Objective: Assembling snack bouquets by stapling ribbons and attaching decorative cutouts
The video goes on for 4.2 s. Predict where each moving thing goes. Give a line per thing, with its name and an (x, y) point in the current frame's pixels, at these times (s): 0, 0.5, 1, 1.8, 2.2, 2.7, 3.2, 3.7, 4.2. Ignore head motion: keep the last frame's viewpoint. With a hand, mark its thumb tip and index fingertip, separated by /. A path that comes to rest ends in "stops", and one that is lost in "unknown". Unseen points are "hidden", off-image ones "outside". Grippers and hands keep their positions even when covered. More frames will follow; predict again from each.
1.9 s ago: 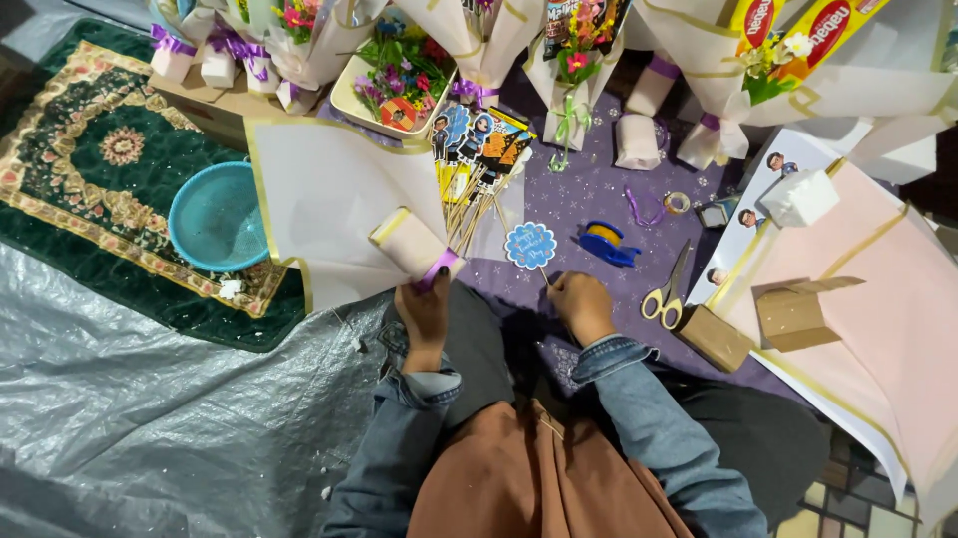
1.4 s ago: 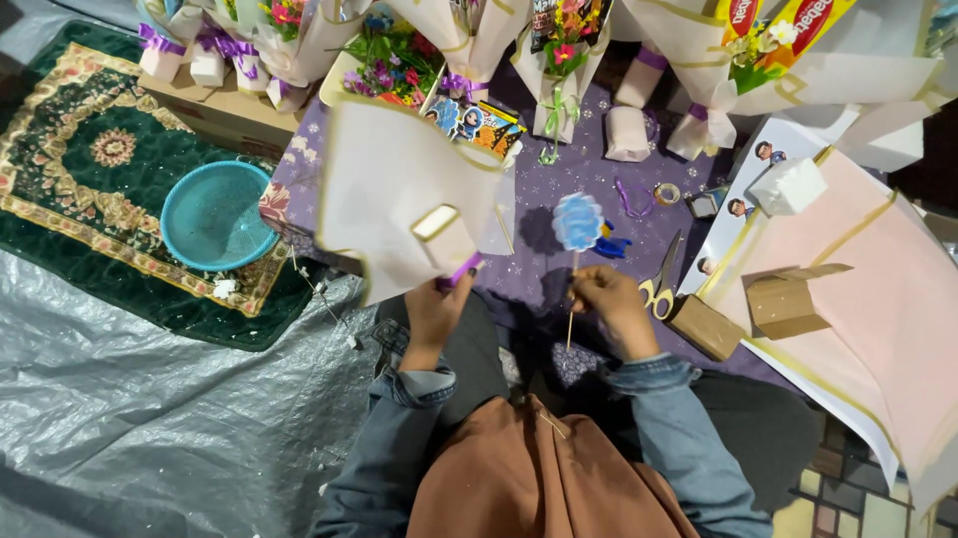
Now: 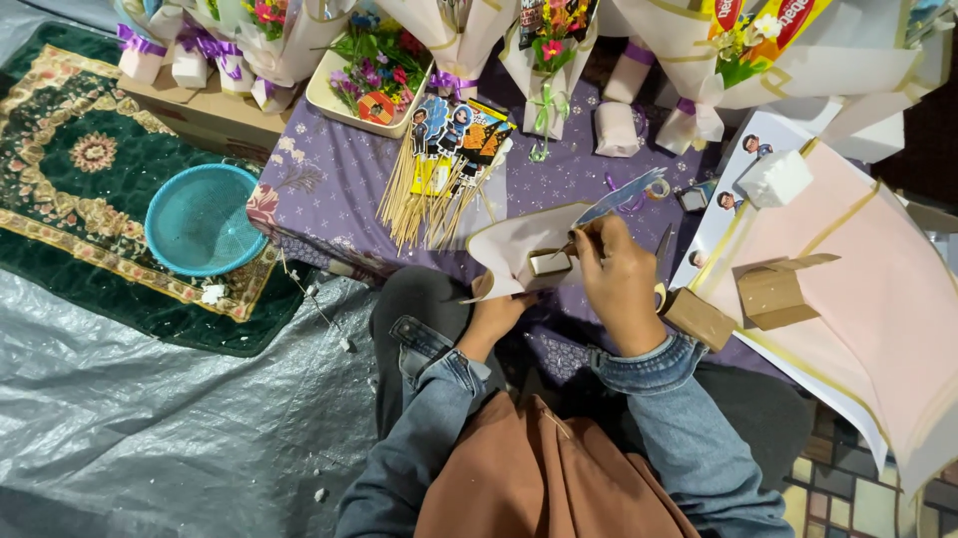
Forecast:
blue Happy Teacher's Day sign on a stick: (620, 197) (608, 193) (618, 192) (606, 196) (597, 205) (591, 211) (594, 213) (596, 217) (576, 229)
right hand: (573, 232)/(588, 235) (571, 233)/(582, 235) (576, 227)/(589, 234) (565, 234)/(583, 239) (561, 241)/(576, 246) (563, 248)/(576, 252) (565, 243)/(580, 251) (558, 280)/(568, 269) (548, 278)/(544, 269)

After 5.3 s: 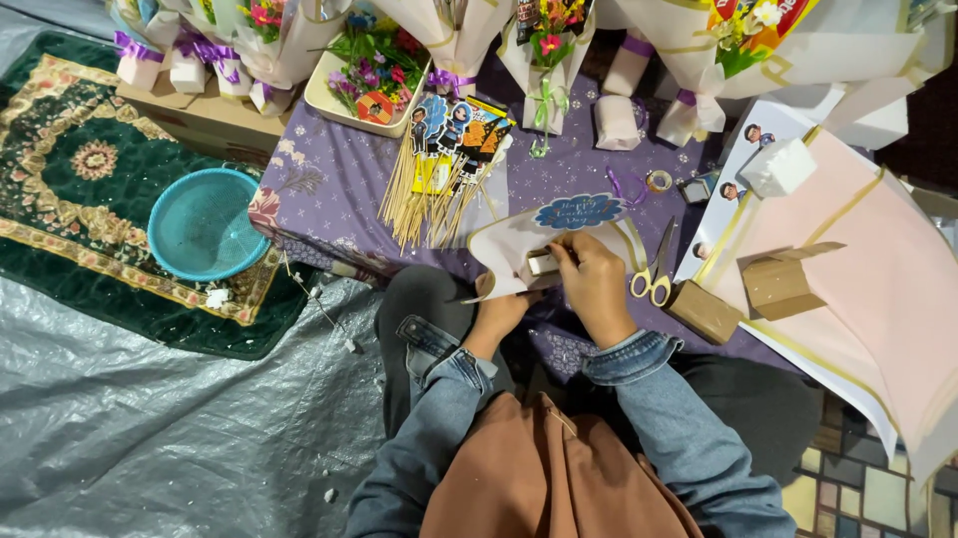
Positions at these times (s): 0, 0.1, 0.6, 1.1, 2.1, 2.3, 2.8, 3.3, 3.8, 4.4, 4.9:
white gold-edged bouquet wrapper with purple ribbon: (525, 256) (525, 255) (521, 256) (523, 257) (332, 248) (315, 251) (323, 238) (317, 232) (318, 227) (408, 216) (493, 229)
blue Happy Teacher's Day sign on a stick: (579, 212) (577, 212) (568, 217) (563, 219) (263, 212) (232, 214) (249, 188) (246, 183) (252, 176) (398, 162) (482, 177)
cutout of woman in blue hijab on a stick: (454, 126) (454, 126) (454, 126) (454, 126) (454, 126) (454, 126) (454, 126) (448, 114) (474, 104) (561, 149) (641, 183)
left hand: (543, 291)/(524, 278) (544, 290)/(523, 280) (544, 291)/(524, 277) (545, 290)/(527, 276) (425, 262)/(414, 272) (419, 268)/(404, 270) (423, 267)/(415, 313) (415, 264)/(413, 301) (411, 259)/(411, 293) (456, 274)/(424, 274) (529, 289)/(497, 253)
right hand: (551, 249)/(559, 249) (549, 247)/(560, 249) (543, 251)/(551, 256) (545, 255)/(554, 256) (555, 250)/(557, 274) (523, 248)/(530, 267) (461, 195)/(455, 190) (429, 166)/(444, 178) (452, 162)/(453, 167) (528, 218)/(527, 212) (590, 247)/(594, 242)

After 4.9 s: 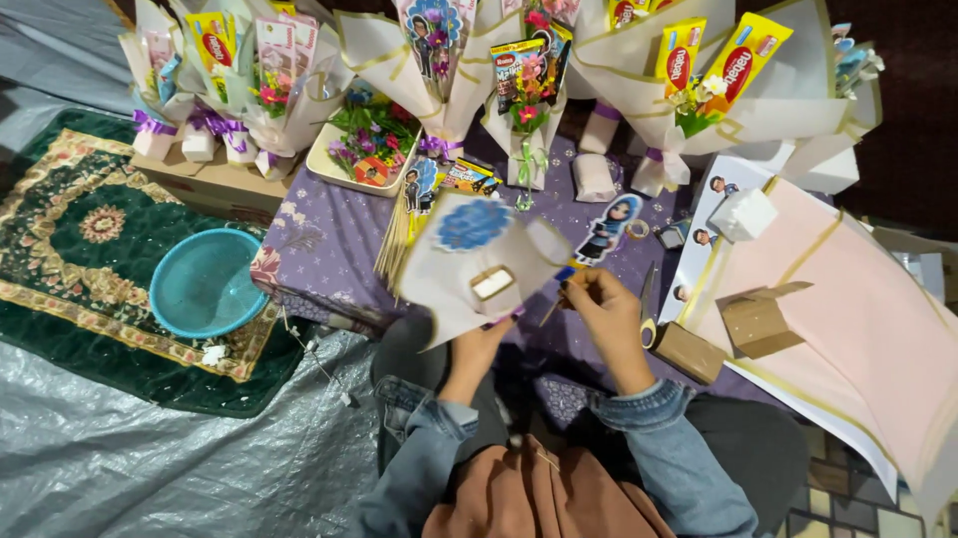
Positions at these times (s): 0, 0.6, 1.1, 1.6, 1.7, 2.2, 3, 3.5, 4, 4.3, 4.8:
white gold-edged bouquet wrapper with purple ribbon: (482, 272) (525, 285) stops
blue Happy Teacher's Day sign on a stick: (472, 226) (543, 253) (547, 258) (546, 258) (547, 257) (545, 259) (541, 256) stops
cutout of woman in blue hijab on a stick: (608, 229) (647, 264) (634, 244) (622, 246) (621, 247) (622, 245) (610, 249) (606, 248) (591, 249) stops
left hand: (518, 326)/(487, 294) (531, 329)/(515, 306) stops
right hand: (567, 286)/(571, 281) (585, 291)/(589, 294) (580, 271)/(583, 276) (573, 271)/(579, 277) (574, 270)/(579, 276) (576, 269)/(582, 275) (570, 276)/(578, 278) (565, 278)/(573, 276) (557, 281)/(563, 279) (572, 268)/(586, 261) (573, 265)/(579, 270)

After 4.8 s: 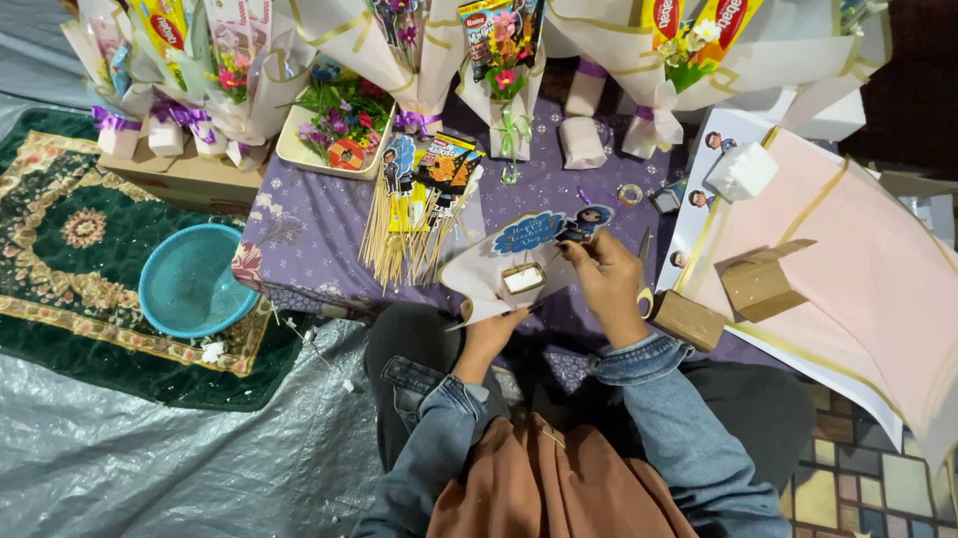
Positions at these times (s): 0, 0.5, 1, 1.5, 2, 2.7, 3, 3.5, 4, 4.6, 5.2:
white gold-edged bouquet wrapper with purple ribbon: (512, 267) (512, 267) (511, 264) (383, 265) (309, 286) (310, 280) (313, 277) (315, 276) (334, 268) (513, 244) (523, 262)
blue Happy Teacher's Day sign on a stick: (527, 233) (525, 233) (520, 227) (351, 225) (239, 261) (248, 256) (254, 252) (254, 249) (281, 231) (518, 191) (544, 221)
cutout of woman in blue hijab on a stick: (582, 224) (579, 228) (569, 227) (404, 190) (272, 215) (282, 208) (287, 206) (289, 204) (321, 189) (564, 186) (591, 219)
cutout of man in dark suit on a stick: (389, 167) (389, 167) (389, 167) (389, 167) (389, 167) (389, 167) (389, 167) (395, 159) (569, 171) (687, 202) (618, 197)
left hand: (525, 313)/(509, 291) (529, 314)/(509, 290) (530, 314)/(506, 287) (431, 309)/(425, 290) (398, 309)/(394, 319) (399, 311)/(379, 302) (397, 302)/(373, 294) (401, 308)/(380, 302) (408, 304)/(388, 299) (536, 301)/(505, 280) (548, 307)/(510, 279)
right hand: (564, 244)/(571, 249) (557, 246)/(564, 252) (552, 248)/(559, 247) (525, 215)/(518, 215) (410, 229)/(417, 227) (390, 218)/(413, 221) (385, 220)/(410, 222) (408, 218)/(419, 217) (539, 226)/(543, 225) (629, 269)/(636, 260) (570, 261)/(574, 261)

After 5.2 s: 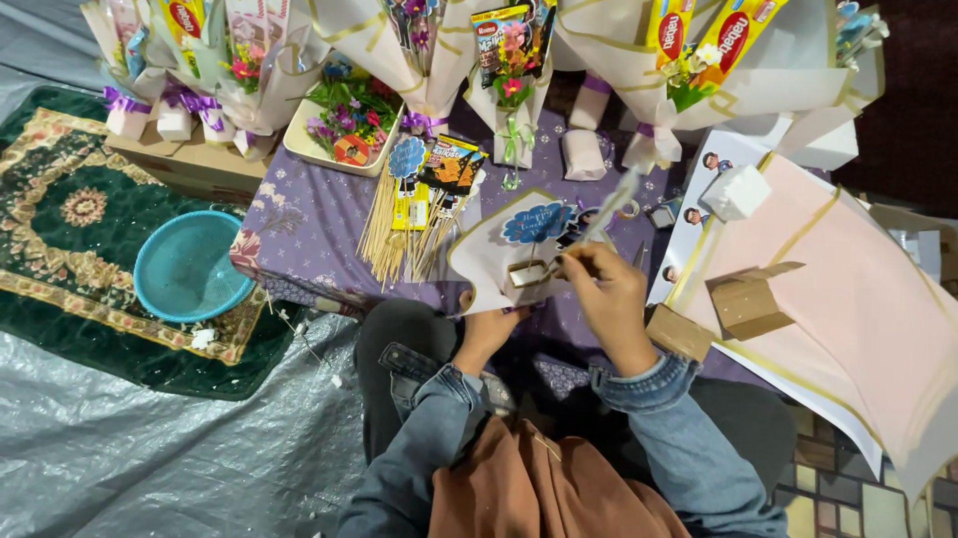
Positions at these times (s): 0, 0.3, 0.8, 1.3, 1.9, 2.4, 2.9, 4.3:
cutout of man in dark suit on a stick: (611, 203) (552, 209) (530, 212) (524, 215) (521, 215) (524, 225) (509, 226) (511, 245)
left hand: (537, 306)/(503, 277) (533, 305)/(508, 288) (533, 308)/(505, 304) (534, 307)/(506, 304) (534, 308)/(509, 305) (530, 308)/(504, 292) (534, 308)/(507, 296) (538, 308)/(508, 302)
right hand: (561, 258)/(564, 258) (527, 254)/(535, 258) (519, 254)/(528, 257) (517, 255)/(525, 255) (513, 254)/(522, 256) (514, 259)/(521, 263) stops

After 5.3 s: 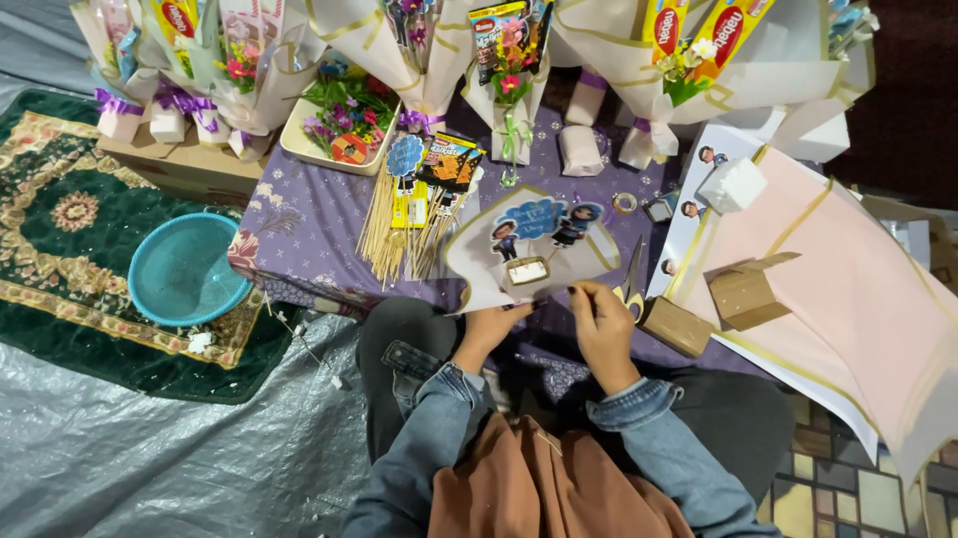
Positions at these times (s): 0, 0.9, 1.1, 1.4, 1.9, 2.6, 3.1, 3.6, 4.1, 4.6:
white gold-edged bouquet wrapper with purple ribbon: (521, 260) (290, 282) (280, 290) (272, 282) (290, 271) (309, 260) (314, 255) (321, 254) stops
blue Happy Teacher's Day sign on a stick: (531, 218) (207, 242) (195, 256) (184, 244) (213, 232) (247, 218) (257, 209) (262, 207) (265, 203) (270, 198)
cutout of woman in blue hijab on a stick: (575, 224) (238, 204) (223, 216) (206, 205) (249, 191) (289, 179) (299, 174) (306, 172) (306, 169) (311, 166)
cutout of man in dark suit on a stick: (504, 241) (205, 287) (197, 301) (186, 287) (218, 277) (253, 260) (260, 254) (266, 250) (268, 247) (274, 243)
left hand: (533, 310)/(511, 293) (401, 284)/(384, 283) (395, 290)/(374, 283) (379, 291)/(376, 291) (389, 283)/(383, 293) (396, 289)/(383, 284) stops
right hand: (575, 289)/(571, 290) (575, 331)/(581, 346) (564, 329)/(571, 332) (548, 314)/(555, 321) (449, 234)/(451, 231) (415, 198)/(440, 205) (443, 203)/(453, 212) (457, 204)/(460, 206) (453, 210)/(461, 213) (470, 201)/(473, 205)

